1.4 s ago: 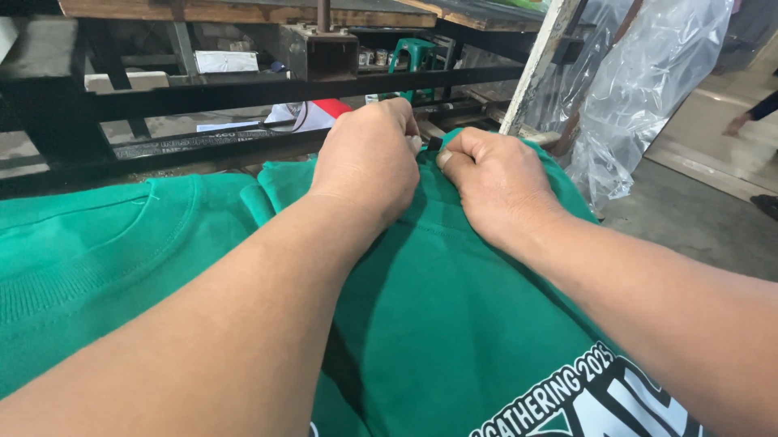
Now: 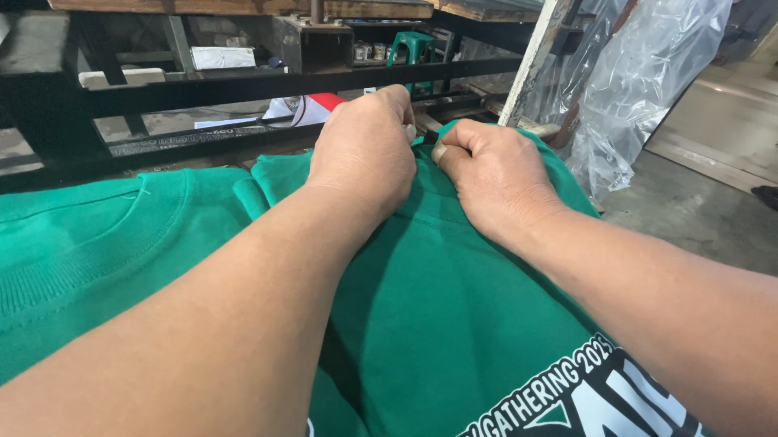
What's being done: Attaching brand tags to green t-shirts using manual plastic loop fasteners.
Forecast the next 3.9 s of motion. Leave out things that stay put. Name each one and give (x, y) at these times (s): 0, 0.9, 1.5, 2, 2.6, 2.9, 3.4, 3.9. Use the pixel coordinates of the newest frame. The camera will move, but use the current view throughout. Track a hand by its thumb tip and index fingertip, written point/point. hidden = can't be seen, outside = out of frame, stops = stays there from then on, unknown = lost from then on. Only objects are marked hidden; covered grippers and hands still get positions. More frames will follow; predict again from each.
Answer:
left hand: (400, 126)/(407, 135) (402, 127)/(409, 135) (402, 126)/(416, 134) (400, 125)/(414, 134) (403, 128)/(414, 134) (391, 146)/(412, 138) (402, 137)/(411, 138) (407, 138)/(416, 140)

